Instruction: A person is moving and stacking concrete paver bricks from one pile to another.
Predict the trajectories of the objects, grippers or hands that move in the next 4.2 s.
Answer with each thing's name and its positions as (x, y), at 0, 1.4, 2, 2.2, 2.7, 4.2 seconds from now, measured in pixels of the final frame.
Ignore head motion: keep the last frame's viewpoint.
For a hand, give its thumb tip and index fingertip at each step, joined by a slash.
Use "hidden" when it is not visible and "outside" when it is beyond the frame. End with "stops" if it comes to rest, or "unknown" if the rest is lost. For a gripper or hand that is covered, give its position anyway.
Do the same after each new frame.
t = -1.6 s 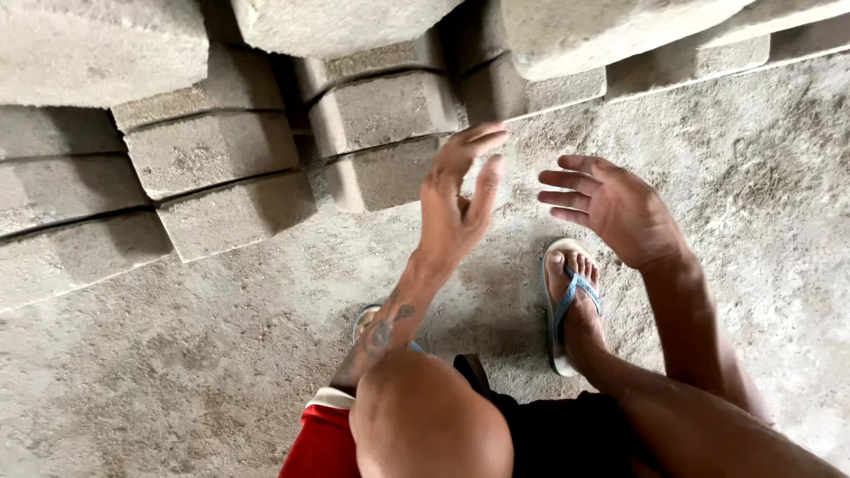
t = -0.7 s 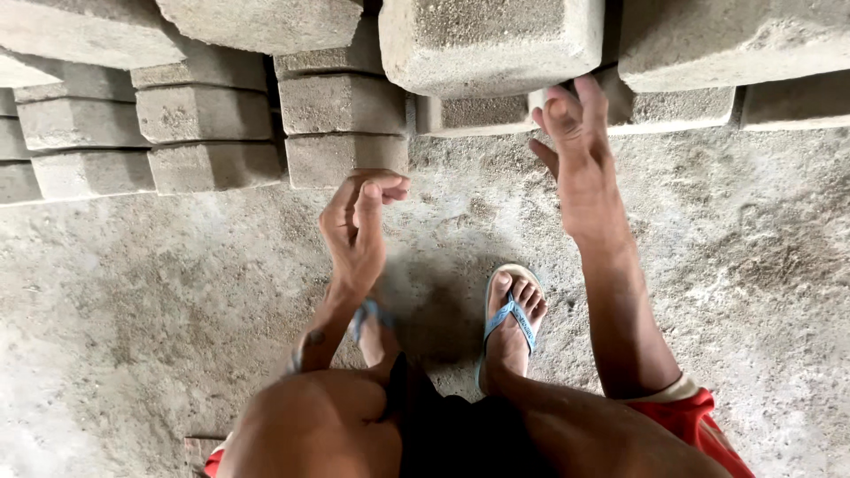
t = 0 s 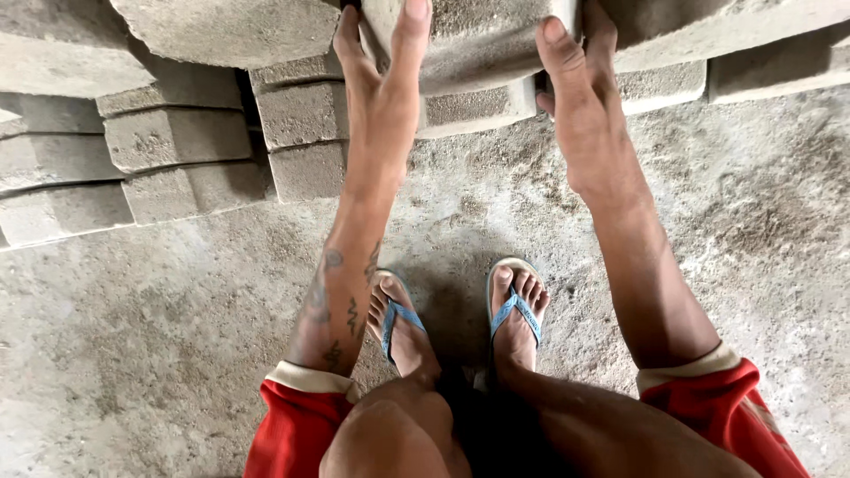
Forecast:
gray hexagonal concrete paver: (475, 46) (486, 128) (485, 178) (485, 169) (486, 159) (484, 159)
left hand: (414, 23)/(343, 7) (446, 183)/(329, 106) (462, 191)/(392, 159) (459, 174)/(396, 151) (456, 150)/(393, 134) (441, 103)/(395, 88)
right hand: (559, 33)/outside (519, 166)/(560, 94) (511, 176)/(538, 165) (510, 166)/(537, 156) (508, 148)/(533, 141) (505, 91)/(556, 83)

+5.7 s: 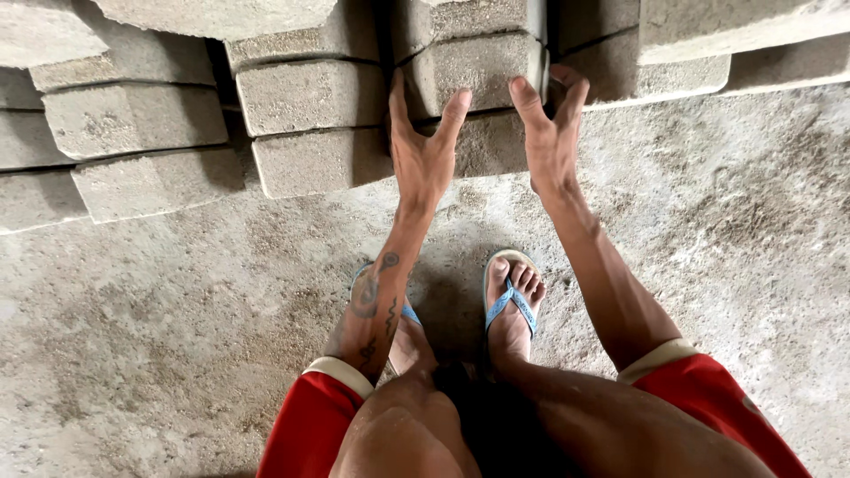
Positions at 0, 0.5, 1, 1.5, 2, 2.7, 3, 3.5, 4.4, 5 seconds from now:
gray hexagonal concrete paver: (741, 27) (741, 27) (741, 27) (741, 27) (741, 27) (741, 27) (741, 27) (741, 27) outside outside
left hand: (462, 96)/(392, 73) (458, 110)/(393, 91) (467, 117)/(389, 89) (493, 108)/(450, 60) (509, 92)/(519, 80) (561, 94)/(557, 85) (581, 95)/(575, 102) (581, 106)/(575, 125) outside outside
right hand: (522, 83)/(588, 77) (526, 99)/(562, 73) (505, 117)/(554, 70) (522, 123)/(575, 72) (587, 150)/(576, 120) (618, 104)/(581, 101) (702, 101)/(649, 100) (759, 97)/(702, 97) outside outside

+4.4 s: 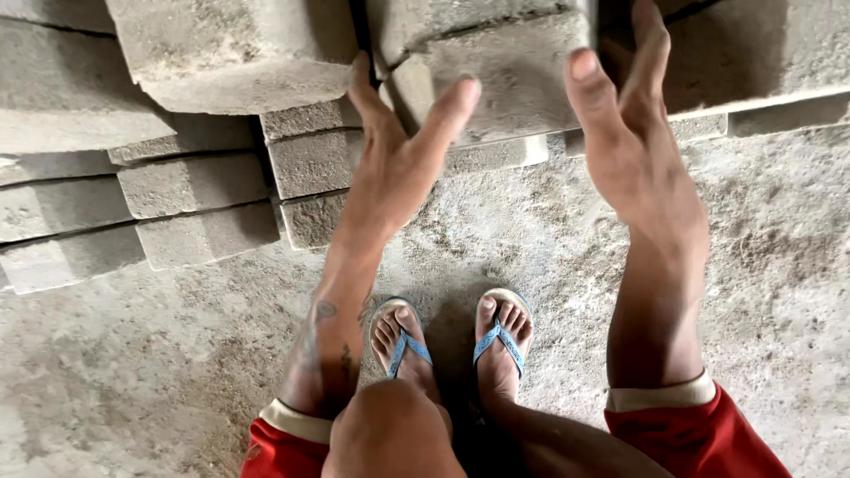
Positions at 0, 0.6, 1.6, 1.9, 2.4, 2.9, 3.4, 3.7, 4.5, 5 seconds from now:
gray hexagonal concrete paver: (494, 82) (486, 78) (522, 245) (506, 226) (489, 196) (489, 193) (478, 201) (441, 207) stops
left hand: (472, 92)/(362, 52) (449, 79)/(347, 40) (509, 293)/(418, 203) (499, 245)/(430, 189) (486, 205)/(419, 171) (483, 199)/(419, 165) (481, 203)/(413, 170) (393, 239)/(380, 176) (522, 280)/(500, 181) (328, 173)/(286, 126)
right hand: (587, 62)/outside (537, 42)/outside (579, 278)/(623, 183) (542, 226)/(574, 169) (530, 193)/(562, 142) (528, 189)/(560, 137) (523, 197)/(568, 147) (413, 223)/(436, 147) (585, 196)/(490, 152) (574, 186)/(494, 164)

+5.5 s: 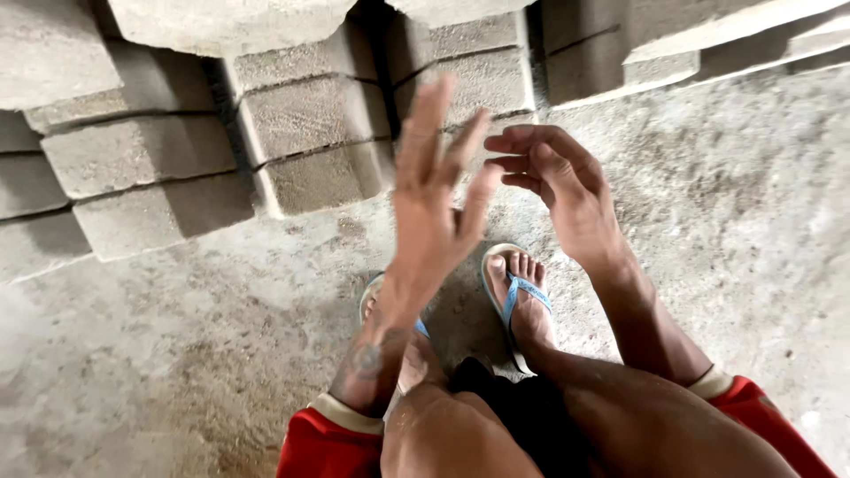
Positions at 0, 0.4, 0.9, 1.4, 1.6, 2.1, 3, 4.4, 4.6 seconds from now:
gray hexagonal concrete paver: (717, 24) (717, 24) (717, 24) (717, 24) (717, 24) (717, 24) outside (665, 124) (660, 122)
left hand: (485, 156)/(483, 107) (545, 202)/(559, 179) (578, 181)/(597, 154) (623, 164)/(621, 137) (607, 187)/(598, 149) (752, 109)/(654, 52) outside (672, 123)/(561, 98) (659, 115)/(555, 97)
right hand: (538, 151)/(505, 140) (587, 192)/(558, 172) (603, 141)/(570, 134) (675, 153)/(631, 143) (774, 120)/(733, 112) outside outside (702, 127)/(729, 66) (695, 126)/(725, 67)

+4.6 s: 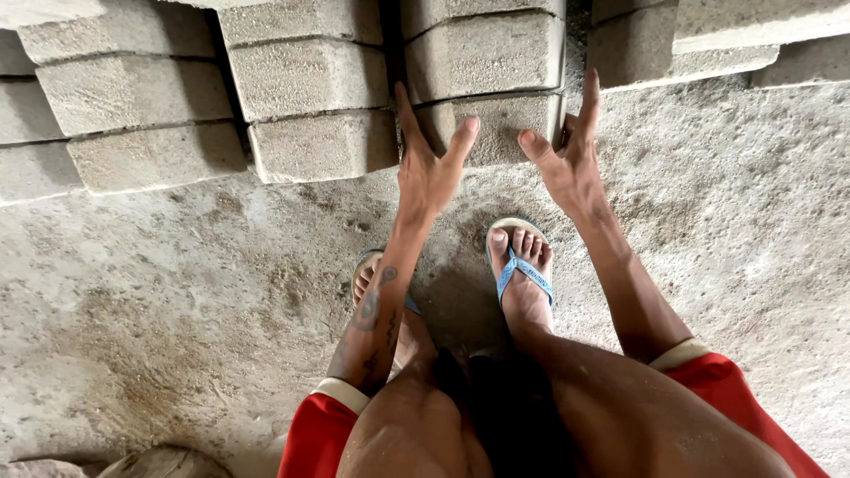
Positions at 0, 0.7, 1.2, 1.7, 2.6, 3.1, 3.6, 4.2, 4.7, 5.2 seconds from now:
left hand: (472, 124)/(394, 86) (471, 120)/(402, 89) (470, 119)/(398, 85) (470, 121)/(400, 94) (459, 114)/(399, 86) (465, 121)/(400, 68) (584, 204)/(574, 98) (633, 270)/(667, 153) (687, 261)/(705, 195) (720, 260)/(692, 227)
right hand: (528, 140)/(595, 70) (524, 132)/(584, 70) (526, 131)/(589, 65) (525, 133)/(580, 68) (534, 123)/(576, 68) (549, 132)/(599, 66) (716, 143)/(578, 78) (657, 166)/(599, 157) (747, 143)/(646, 149) (725, 192)/(633, 199)

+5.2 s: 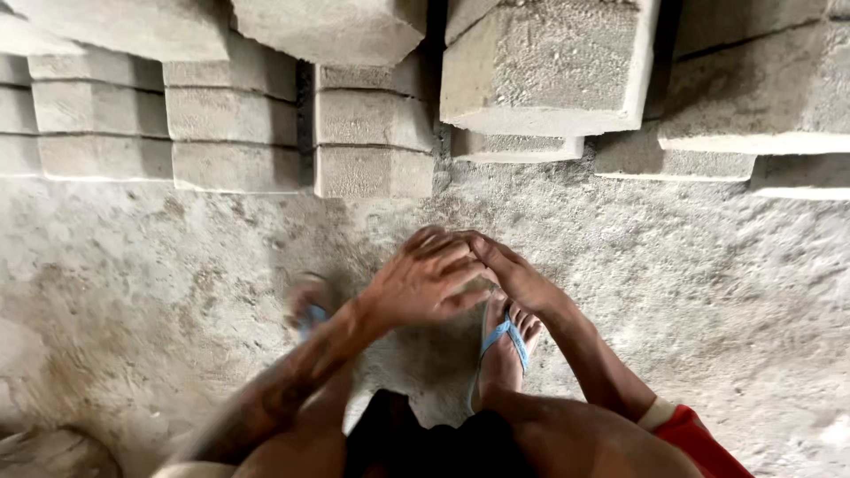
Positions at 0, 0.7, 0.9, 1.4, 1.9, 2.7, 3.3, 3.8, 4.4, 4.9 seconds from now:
gray hexagonal concrete paver: (545, 70) (545, 70) (545, 70) (545, 70) (553, 70) (547, 84) (546, 103) (531, 218) (524, 195) (519, 183)
left hand: (495, 301)/(484, 272) (533, 281)/(528, 290) (536, 282)/(533, 293) (455, 195)/(463, 177) (497, 85)/(426, 45) (522, 62)/(433, 28) (517, 111)/(430, 39) (517, 227)/(438, 151) (512, 188)/(449, 152) (506, 174)/(450, 140)
right hand: (475, 239)/(447, 243) (527, 246)/(501, 241) (526, 236)/(504, 229) (572, 190)/(589, 159) (599, 182)/(663, 111) (637, 69)/(685, 27) (605, 123)/(674, 33) (582, 225)/(625, 149) (556, 194)/(602, 153) (554, 181)/(601, 140)

